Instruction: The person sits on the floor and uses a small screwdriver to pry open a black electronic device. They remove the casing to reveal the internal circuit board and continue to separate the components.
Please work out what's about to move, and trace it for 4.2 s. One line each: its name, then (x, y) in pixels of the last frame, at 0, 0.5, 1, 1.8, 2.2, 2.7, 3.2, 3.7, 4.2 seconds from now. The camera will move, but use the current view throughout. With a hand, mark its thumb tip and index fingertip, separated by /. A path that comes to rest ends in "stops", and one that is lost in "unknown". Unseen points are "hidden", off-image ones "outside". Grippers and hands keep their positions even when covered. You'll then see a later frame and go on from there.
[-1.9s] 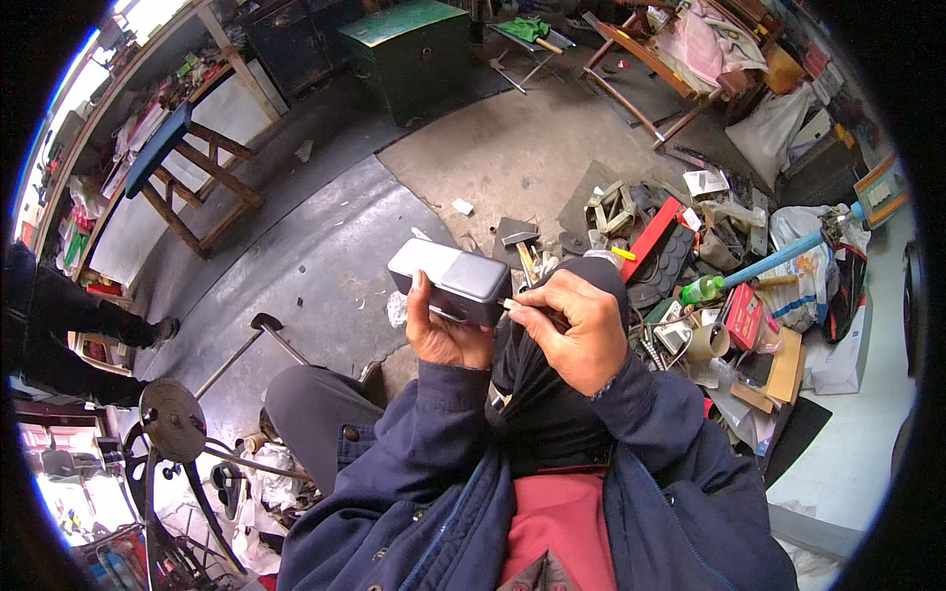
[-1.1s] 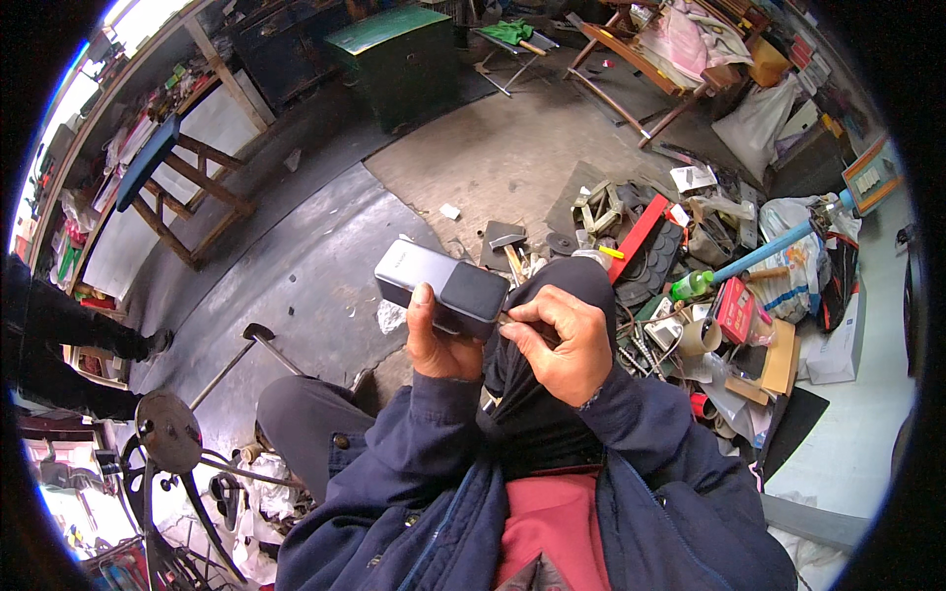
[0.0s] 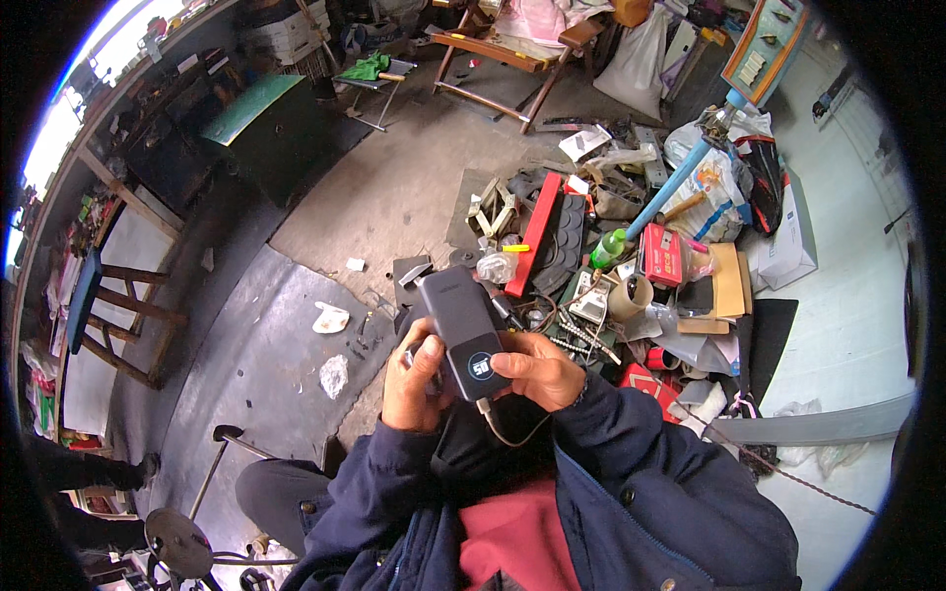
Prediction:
gray and black power bank: (467, 331) (600, 264) (660, 274) (575, 285) (564, 290) (563, 290) (562, 292) (559, 303) (616, 280)
white charging cable: (507, 440) (561, 367) (589, 363) (551, 380) (549, 389) (549, 389) (549, 389) (601, 380) (622, 366)
left hand: (426, 338)/(448, 313) (408, 336)/(438, 332) (415, 340)/(434, 338) (447, 359)/(459, 352) stops
right hand: (497, 358)/(466, 347) (606, 295)/(589, 279) (656, 294)/(648, 287) (585, 316)/(578, 292) (578, 318)/(564, 295) (576, 320)/(566, 294) (574, 321)/(565, 299) (592, 310)/(562, 309) (641, 295)/(612, 290)

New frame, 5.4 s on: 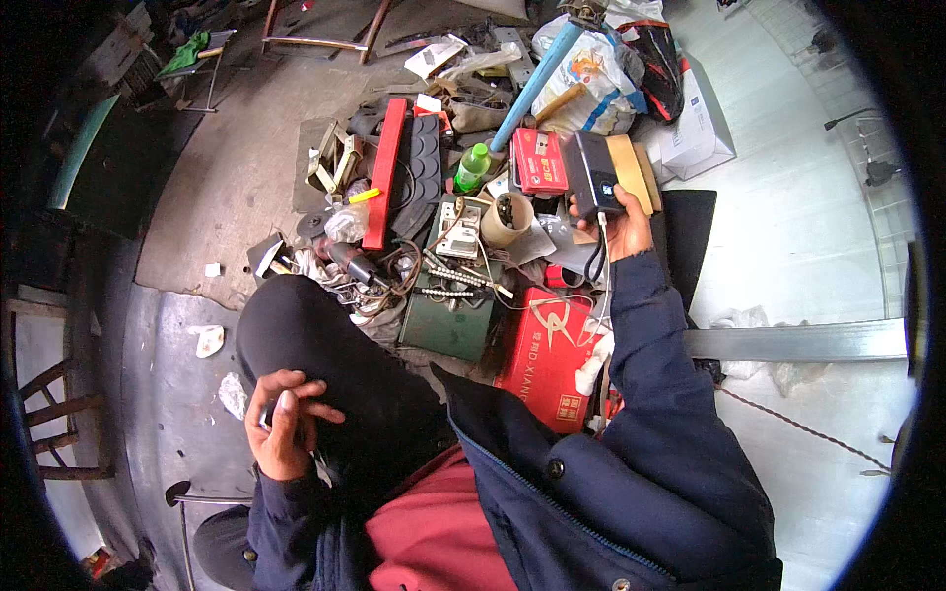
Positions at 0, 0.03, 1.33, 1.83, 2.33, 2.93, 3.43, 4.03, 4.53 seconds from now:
gray and black power bank: (591, 174) (587, 177) (515, 211) (505, 213) (527, 207) (526, 207) (526, 207) (526, 207) hidden
white charging cable: (608, 266) (606, 270) (531, 297) (510, 295) (529, 287) (528, 286) (528, 286) (528, 286) hidden
red lidded tool box: (540, 161) (540, 161) (540, 161) (540, 161) (540, 161) (538, 159) (552, 160) (549, 32) (136, 374)
black tin with light blue rim: hidden hidden hidden hidden hidden hidden hidden (521, 57) (151, 423)
black and silver key fob with keys: (269, 417) (269, 416) (274, 437) (276, 431) (268, 445) (267, 431) (273, 425) (282, 427) outside
left hand: (284, 394)/(295, 379) (284, 394)/(295, 378) (289, 408)/(302, 392) (292, 407)/(305, 393) (280, 425)/(295, 420) (282, 413)/(303, 413) (287, 404)/(306, 401) (286, 408)/(302, 399) outside/(134, 580)
right hand: (622, 189)/(588, 186) (620, 192)/(583, 189) (562, 206)/(543, 212) (552, 215)/(536, 221) (580, 185)/(570, 198) (570, 177)/(562, 181) (592, 175)/(584, 176) (640, 65)/(629, 47) (150, 344)/(158, 342)

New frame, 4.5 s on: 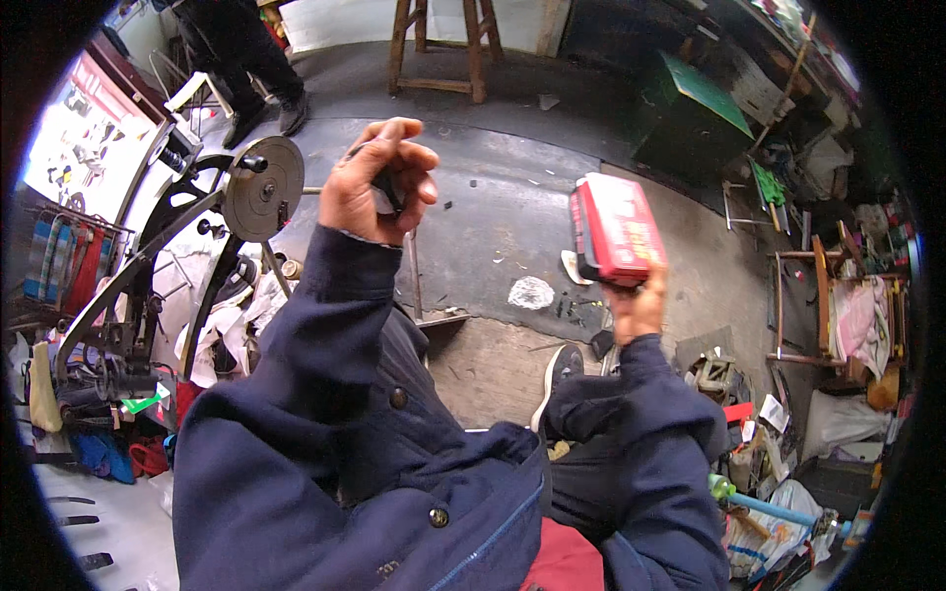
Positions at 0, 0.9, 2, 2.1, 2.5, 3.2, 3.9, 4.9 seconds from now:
red lidded tool box: (622, 226) (484, 253) (527, 264) (523, 262) (523, 263) (519, 264) stops
black tin with light blue rim: (581, 236) hidden (473, 253) stops
black and silver key fob with keys: (387, 189) (373, 223) hidden hidden hidden hidden hidden (476, 328)
left hand: (384, 130)/(414, 134) (393, 207)/(410, 211) (439, 227)/(447, 238) (461, 235)/(468, 244) (490, 258)/(489, 258) (498, 263)/(495, 262) (484, 231)/(488, 241) (472, 300)/(487, 302)
right hand: (657, 260)/(640, 253) (491, 282)/(513, 275) (512, 296)/(543, 269) (510, 291)/(539, 264) (501, 291)/(535, 266) (498, 291)/(534, 266) (564, 300)/(580, 290) (515, 299)/(532, 294)

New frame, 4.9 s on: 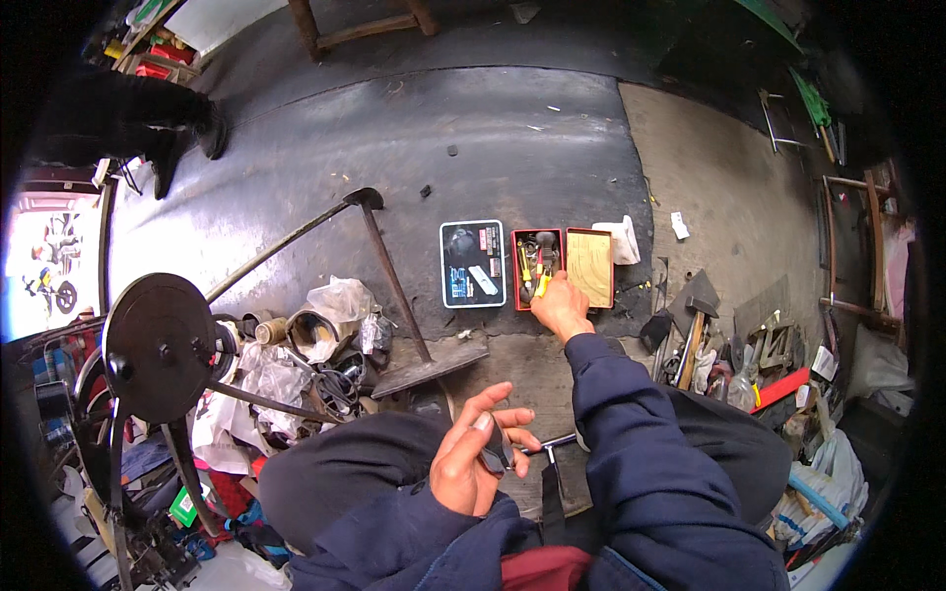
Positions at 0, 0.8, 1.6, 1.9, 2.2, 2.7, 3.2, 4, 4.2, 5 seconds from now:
black and silver key fob with keys: (498, 448) (492, 448) (580, 466) (588, 432) (572, 423) (573, 428) (571, 429) (573, 439) (565, 433) (562, 437)
yellow-handled pry tool: (542, 282) (573, 254) (650, 476) (666, 473) (653, 500) (637, 508) (635, 491) (624, 485) stops
left hand: (485, 415)/(508, 387) (443, 395)/(505, 416) (595, 476)/(619, 399) (600, 453)/(613, 396) (580, 435)/(602, 399) (579, 433)/(599, 410) (569, 438)/(595, 409) (561, 448)/(587, 426) (561, 443)/(587, 417) (552, 448)/(584, 418)
right hand: (541, 295)/(562, 282) (571, 257)/(579, 249) (591, 457)/(589, 434) (615, 441)/(608, 416) (615, 460)/(610, 438) (603, 463)/(596, 443) (600, 457)/(592, 438) (589, 453)/(584, 438) (592, 456)/(583, 449) (590, 461)/(578, 451)

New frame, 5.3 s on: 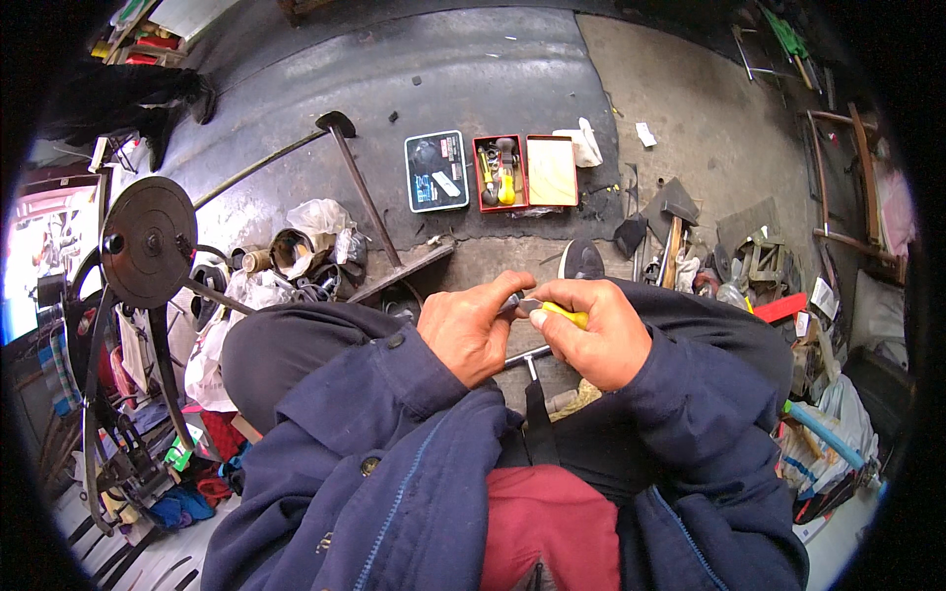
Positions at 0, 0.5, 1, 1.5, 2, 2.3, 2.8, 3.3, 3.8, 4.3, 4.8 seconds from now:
black and silver key fob with keys: (511, 303) (511, 314) (510, 320) (510, 325) (508, 327) (506, 324) (506, 326) (507, 328) (508, 319) (503, 298) (506, 302)
yellow-handled pry tool: (560, 313) (552, 319) (542, 327) (544, 324) (538, 325) (530, 330) (528, 331) (531, 330) (544, 307) (558, 282) (552, 291)
left hand: (498, 316)/(526, 280) (496, 324)/(520, 296) (493, 330)/(514, 303) (493, 333)/(512, 309) (484, 337)/(507, 312) (490, 337)/(505, 313) (489, 340)/(502, 316) (490, 341)/(503, 318) (491, 334)/(502, 308) (523, 314)/(528, 277) (536, 320)/(535, 257)
right hand: (536, 312)/(526, 310) (531, 328)/(525, 323) (529, 331)/(523, 319) (526, 336)/(521, 333) (523, 337)/(517, 333) (522, 339)/(512, 328) (520, 338)/(519, 330) (523, 340)/(510, 326) (521, 332)/(529, 329) (539, 286)/(535, 279) (524, 308)/(520, 280)

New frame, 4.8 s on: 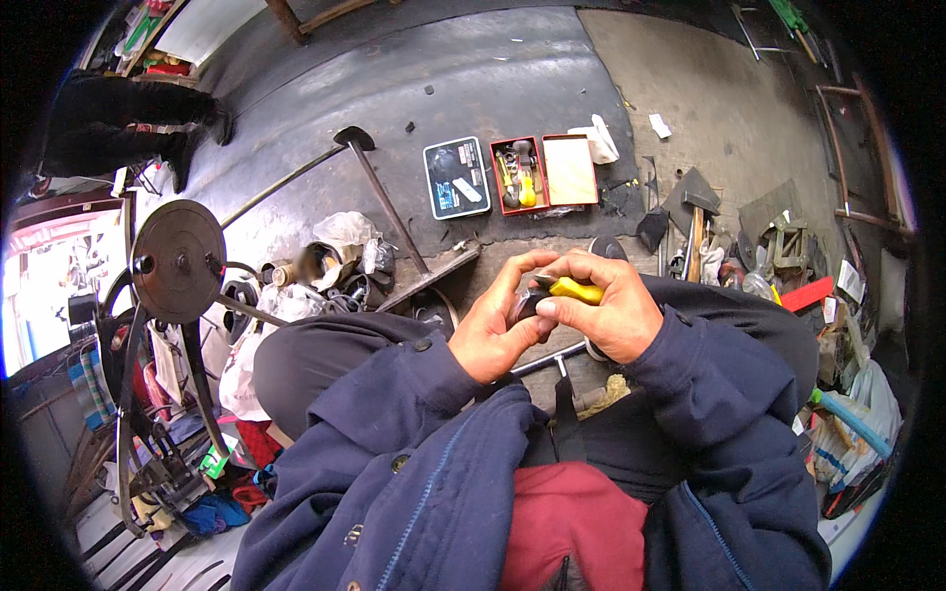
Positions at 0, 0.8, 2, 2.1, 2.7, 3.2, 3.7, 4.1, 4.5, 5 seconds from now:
black and silver key fob with keys: (528, 303) (533, 317) (546, 295) (546, 296) (550, 295) (552, 291) (547, 304) (505, 273) (511, 273) (520, 286)
yellow-handled pry tool: (572, 290) (565, 298) (582, 263) (581, 263) (586, 263) (587, 265) (572, 289) (597, 245) (575, 287) (578, 292)
left hand: (557, 319)/(553, 257) (538, 326)/(552, 259) (552, 323)/(550, 253) (554, 327)/(550, 255) (557, 339)/(550, 249) (542, 319)/(552, 260) (529, 314)/(543, 292) (516, 283)/(509, 258) (526, 285)/(535, 266) (535, 297)/(540, 279)
right hand: (546, 308)/(540, 281) (548, 309)/(537, 306) (558, 262)/(551, 269) (557, 262)/(551, 269) (560, 255)/(553, 265) (566, 254)/(555, 262) (551, 271)/(542, 276) (588, 252)/(576, 223) (557, 286)/(557, 273) (556, 295)/(555, 276)

